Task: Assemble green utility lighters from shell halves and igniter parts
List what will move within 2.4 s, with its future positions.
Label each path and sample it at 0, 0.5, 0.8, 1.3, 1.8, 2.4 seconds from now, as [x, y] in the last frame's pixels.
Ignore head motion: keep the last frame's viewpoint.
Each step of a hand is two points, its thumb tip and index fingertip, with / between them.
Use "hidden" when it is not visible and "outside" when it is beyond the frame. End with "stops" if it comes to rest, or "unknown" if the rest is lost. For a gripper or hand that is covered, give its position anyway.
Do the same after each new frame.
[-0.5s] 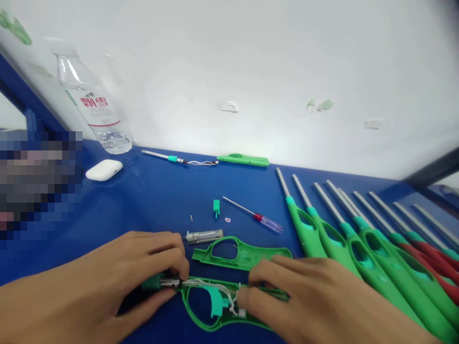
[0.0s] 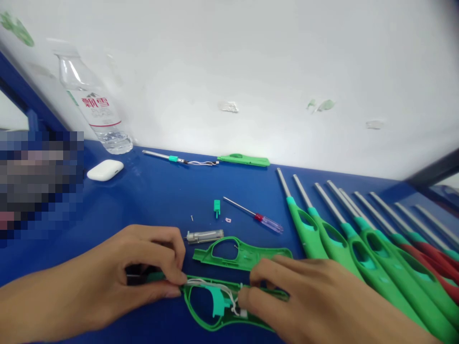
left hand: [181, 273]/[177, 292] [183, 280]/[178, 295] [184, 279]/[188, 283] [186, 277]/[189, 292] [184, 275]/[188, 291] [186, 280]/[186, 296]

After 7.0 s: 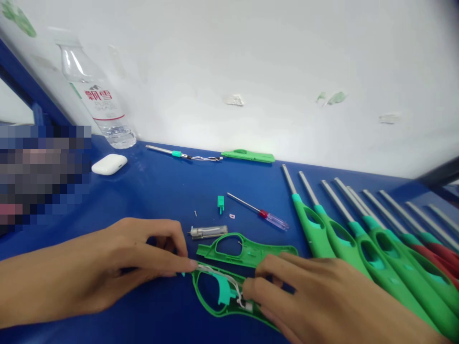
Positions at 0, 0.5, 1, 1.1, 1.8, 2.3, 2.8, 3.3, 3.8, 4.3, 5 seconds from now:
open green lighter body with igniter parts and metal nozzle: [232, 293] [231, 293] [223, 289] [221, 298] [217, 306] [217, 306] [217, 307] [218, 308] [218, 308] [218, 308] [211, 304]
right hand: [260, 297]/[263, 308] [258, 295]/[261, 305] [231, 316]/[235, 300] [225, 309]/[223, 284] [225, 298]/[212, 284] [231, 295]/[213, 288] [229, 291]/[212, 289] [223, 299]/[211, 283] [220, 305]/[211, 283] [222, 300]/[210, 282] [205, 310]/[204, 279]

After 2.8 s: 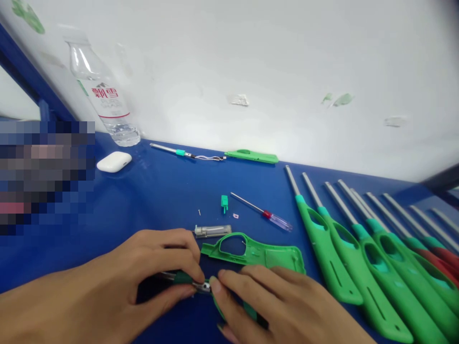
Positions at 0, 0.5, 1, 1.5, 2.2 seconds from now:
left hand: [183, 278]/[198, 282] [178, 279]/[203, 293] [180, 283]/[206, 293] [180, 273]/[213, 286] [190, 278]/[205, 284]
right hand: [233, 289]/[216, 287] [227, 298]/[215, 282] [224, 303]/[215, 281] [227, 299]/[214, 280] [210, 308]/[208, 278]

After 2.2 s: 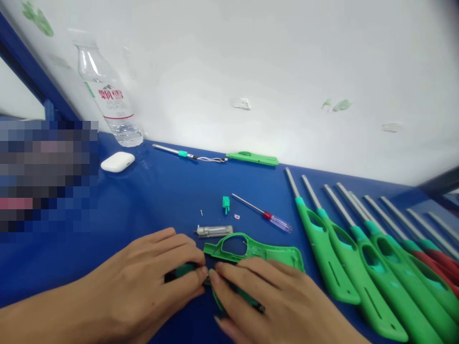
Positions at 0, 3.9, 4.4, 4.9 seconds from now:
open green lighter body with igniter parts and metal nozzle: [218, 299] hidden [238, 295] [237, 293]
empty green lighter shell half: [254, 249] [260, 240] [253, 269] [276, 227]
right hand: [213, 305]/[211, 276] [277, 246]/[264, 248] [266, 289]/[253, 252] [285, 259]/[265, 233]

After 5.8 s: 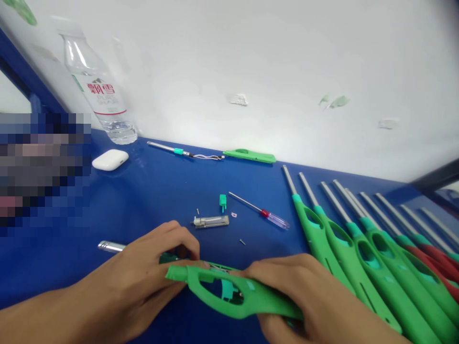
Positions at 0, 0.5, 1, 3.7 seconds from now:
open green lighter body with igniter parts and metal nozzle: [231, 289] [232, 286] [238, 290] [229, 265]
empty green lighter shell half: [247, 294] [250, 289] [265, 251] [238, 261]
left hand: [184, 261]/[201, 280] [188, 261]/[201, 280] [167, 254]/[190, 259] [168, 242]/[196, 235]
right hand: [280, 299]/[236, 277] [277, 298]/[239, 292] [261, 262]/[254, 240] [235, 272]/[230, 253]

